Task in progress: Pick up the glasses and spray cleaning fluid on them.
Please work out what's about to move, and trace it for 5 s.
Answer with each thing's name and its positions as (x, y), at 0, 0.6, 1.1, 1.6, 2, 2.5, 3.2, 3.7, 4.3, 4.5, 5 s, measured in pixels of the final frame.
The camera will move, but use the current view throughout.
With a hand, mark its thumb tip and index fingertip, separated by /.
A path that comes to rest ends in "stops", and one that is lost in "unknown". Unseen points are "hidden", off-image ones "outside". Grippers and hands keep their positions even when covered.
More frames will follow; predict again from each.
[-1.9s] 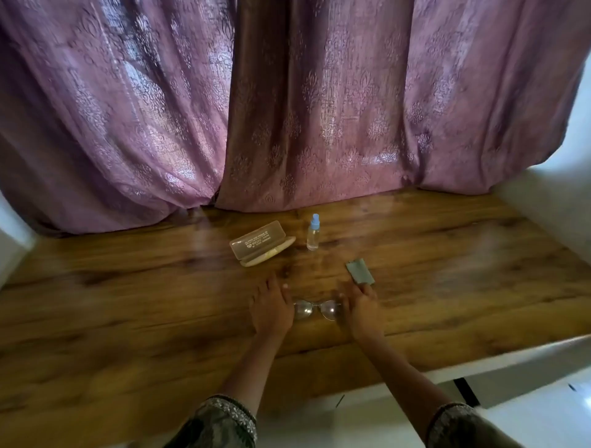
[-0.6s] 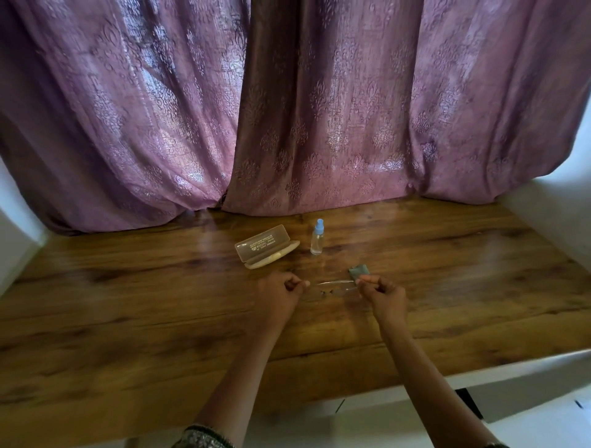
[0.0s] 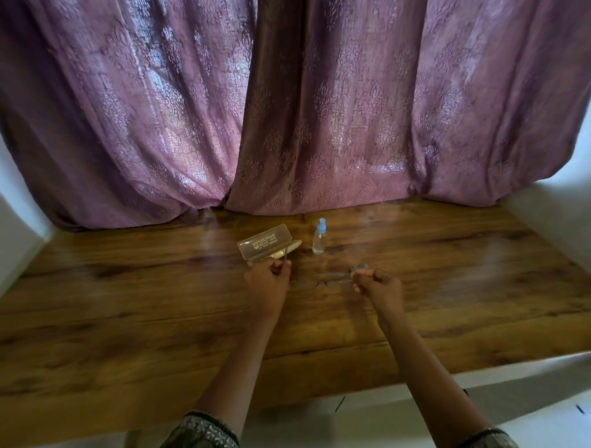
thin-framed eyeglasses: (322, 281) (321, 287) (318, 283) (319, 281) (313, 261) (286, 221) (281, 216) (299, 222) (320, 221) stops
small clear spray bottle with blue top: (319, 236) (319, 236) (319, 236) (319, 236) (319, 236) (319, 236) (319, 237) (355, 244) (333, 242) (329, 238) (322, 243)
left hand: (288, 261)/(290, 268) (288, 262)/(288, 270) (284, 262)/(280, 261) (284, 276)/(284, 277) (275, 258)/(282, 269) (251, 226)/(260, 239) (247, 223)/(255, 237) (264, 226)/(271, 239) (282, 220)/(290, 232) (286, 219)/(293, 232) (287, 217)/(293, 233)
right hand: (353, 276)/(352, 273) (352, 276)/(353, 282) (355, 269)/(354, 272) (352, 261)/(352, 270) (353, 246)/(346, 250) (326, 240)/(330, 235) (314, 233)/(316, 239) (350, 241)/(348, 249) (324, 240)/(323, 231) (319, 234)/(325, 205) (311, 244)/(316, 214)

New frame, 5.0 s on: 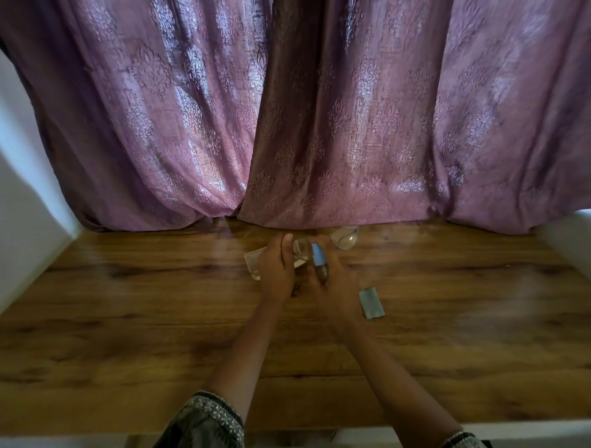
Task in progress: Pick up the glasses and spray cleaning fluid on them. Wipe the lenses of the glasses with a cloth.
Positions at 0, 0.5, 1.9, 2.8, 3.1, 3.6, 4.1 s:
thin-framed eyeglasses: (323, 242) (325, 242) (320, 241) (309, 233) (308, 235) (318, 235) (319, 238)
small clear spray bottle with blue top: (320, 264) (321, 264) (356, 255) (354, 264) (342, 276) (345, 284) (344, 284)
left hand: (286, 235)/(292, 251) (287, 235)/(295, 251) (279, 236)/(286, 250) (269, 230)/(277, 244) (270, 231)/(278, 245) (280, 232)/(286, 246) (280, 236)/(288, 247)
right hand: (309, 264)/(316, 234) (309, 267)/(315, 233) (346, 255)/(355, 226) (350, 273)/(353, 259) (339, 282)/(341, 263) (344, 295)/(354, 275) (358, 303)/(361, 293)

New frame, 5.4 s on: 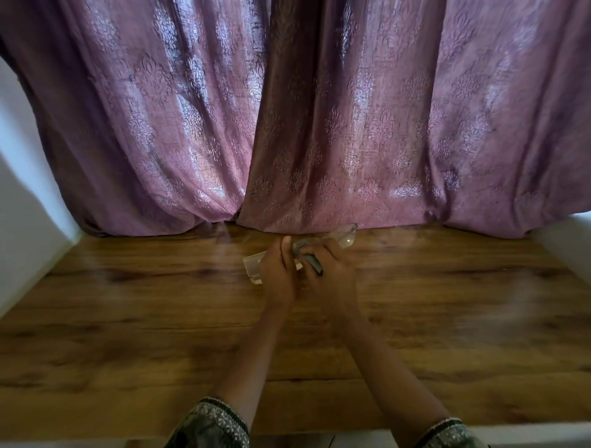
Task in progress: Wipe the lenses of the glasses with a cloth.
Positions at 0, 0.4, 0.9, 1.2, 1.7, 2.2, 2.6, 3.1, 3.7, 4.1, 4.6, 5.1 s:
small grey-green cleaning cloth: (310, 259) (312, 253) (306, 253) (326, 251) (324, 251) (326, 253) (317, 262) (320, 264) (319, 258) (316, 263) (321, 257) (317, 252)
right hand: (303, 257)/(303, 252) (303, 249)/(303, 242) (302, 249)/(300, 238) (318, 247)/(317, 237) (322, 247)/(318, 235) (323, 252)/(317, 236) (318, 261)/(311, 245) (320, 270)/(313, 248) (325, 263)/(315, 241) (321, 268)/(311, 248) (325, 264)/(314, 240) (322, 256)/(313, 237)

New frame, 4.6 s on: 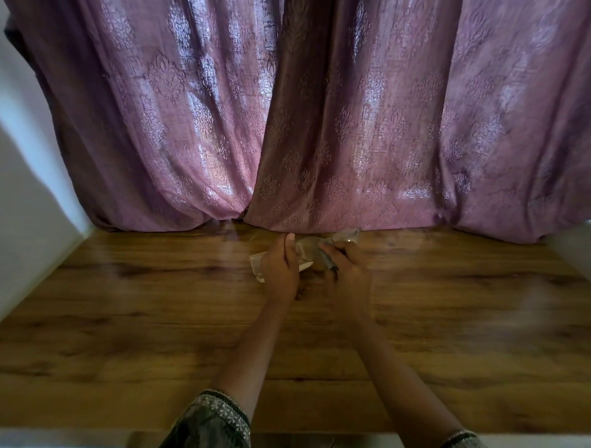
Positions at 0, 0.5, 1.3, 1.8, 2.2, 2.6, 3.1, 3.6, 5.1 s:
thin-framed eyeglasses: (327, 241) (325, 240) (324, 238) (320, 241) (322, 242) (324, 245) (324, 245) (321, 245) (315, 248)
small grey-green cleaning cloth: (328, 257) (324, 251) (339, 256) (337, 256) (349, 244) (360, 251) (363, 251) (363, 256) (349, 257)
left hand: (289, 235)/(296, 251) (286, 236)/(294, 251) (286, 234)/(293, 251) (278, 235)/(285, 250) (279, 235)/(286, 251) (282, 236)/(290, 247) (281, 237)/(292, 247) (279, 235)/(288, 250) (272, 239)/(279, 254)
right hand: (332, 263)/(321, 240) (329, 256)/(320, 237) (339, 257)/(332, 236) (339, 259)/(334, 241) (344, 248)/(342, 230) (355, 250)/(352, 232) (359, 253)/(356, 232) (357, 256)/(354, 235) (349, 262)/(343, 241)

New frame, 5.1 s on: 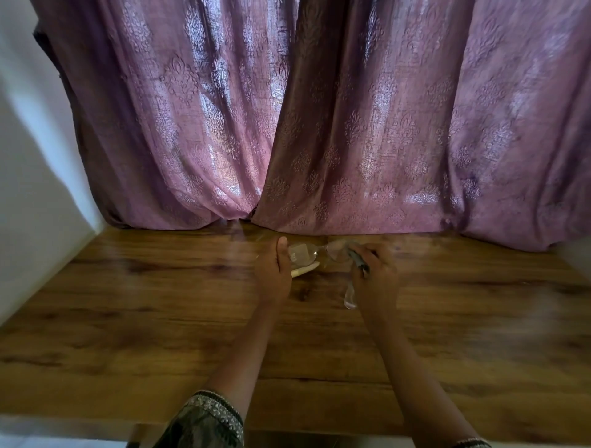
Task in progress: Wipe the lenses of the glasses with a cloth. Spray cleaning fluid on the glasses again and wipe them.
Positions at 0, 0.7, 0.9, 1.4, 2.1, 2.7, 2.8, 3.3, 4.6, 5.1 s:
thin-framed eyeglasses: (322, 249) (322, 247) (320, 248) (318, 248) (313, 248) (307, 248) (308, 248) (304, 236) (323, 230) (320, 232)
small grey-green cleaning cloth: (356, 259) (342, 258) (356, 266) (350, 261) (330, 252) (379, 296) (383, 311) (383, 326) stops
left hand: (281, 240)/(286, 255) (279, 237)/(288, 251) (278, 237)/(286, 251) (276, 238)/(284, 253) (271, 236)/(279, 252) (265, 238)/(272, 253) (265, 238)/(272, 253) (262, 228)/(274, 245) (309, 226)/(310, 211) (301, 233)/(303, 225)
right hand: (356, 264)/(351, 243) (343, 268)/(336, 244) (355, 266)/(350, 244) (351, 263)/(345, 242) (332, 256)/(328, 240) (382, 302)/(384, 292) (384, 314)/(386, 305) (386, 268)/(382, 264) (370, 240)/(364, 253) (366, 235)/(358, 239)

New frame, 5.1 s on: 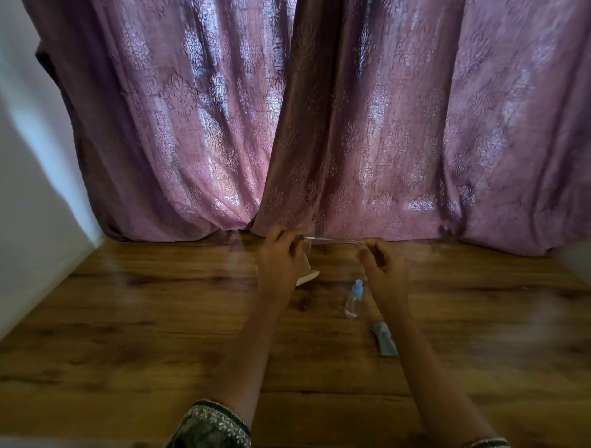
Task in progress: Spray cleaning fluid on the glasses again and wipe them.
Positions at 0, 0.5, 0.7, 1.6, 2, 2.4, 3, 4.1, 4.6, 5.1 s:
thin-framed eyeglasses: (319, 242) (310, 241) (307, 240) (304, 239) (317, 242) (325, 243) (329, 248) (326, 247) (323, 247) (321, 247)
small clear spray bottle with blue top: (354, 299) (354, 299) (354, 299) (351, 295) (334, 282) (326, 271) (323, 267) (336, 268) (342, 267) (343, 268)
left hand: (300, 243)/(302, 236) (288, 243)/(289, 233) (284, 242)/(286, 234) (281, 239)/(282, 234) (288, 245)/(289, 237) (293, 248)/(293, 239) (296, 252)/(295, 242) (294, 250)/(294, 242) (291, 249)/(291, 242) (289, 250)/(288, 242)
right hand: (364, 245)/(356, 249) (378, 280)/(375, 277) (359, 297)/(365, 287) (351, 298)/(354, 291) (328, 282)/(332, 276) (318, 272)/(323, 263) (312, 273)/(319, 237) (324, 274)/(334, 241) (335, 274)/(342, 240) (332, 273)/(340, 241)

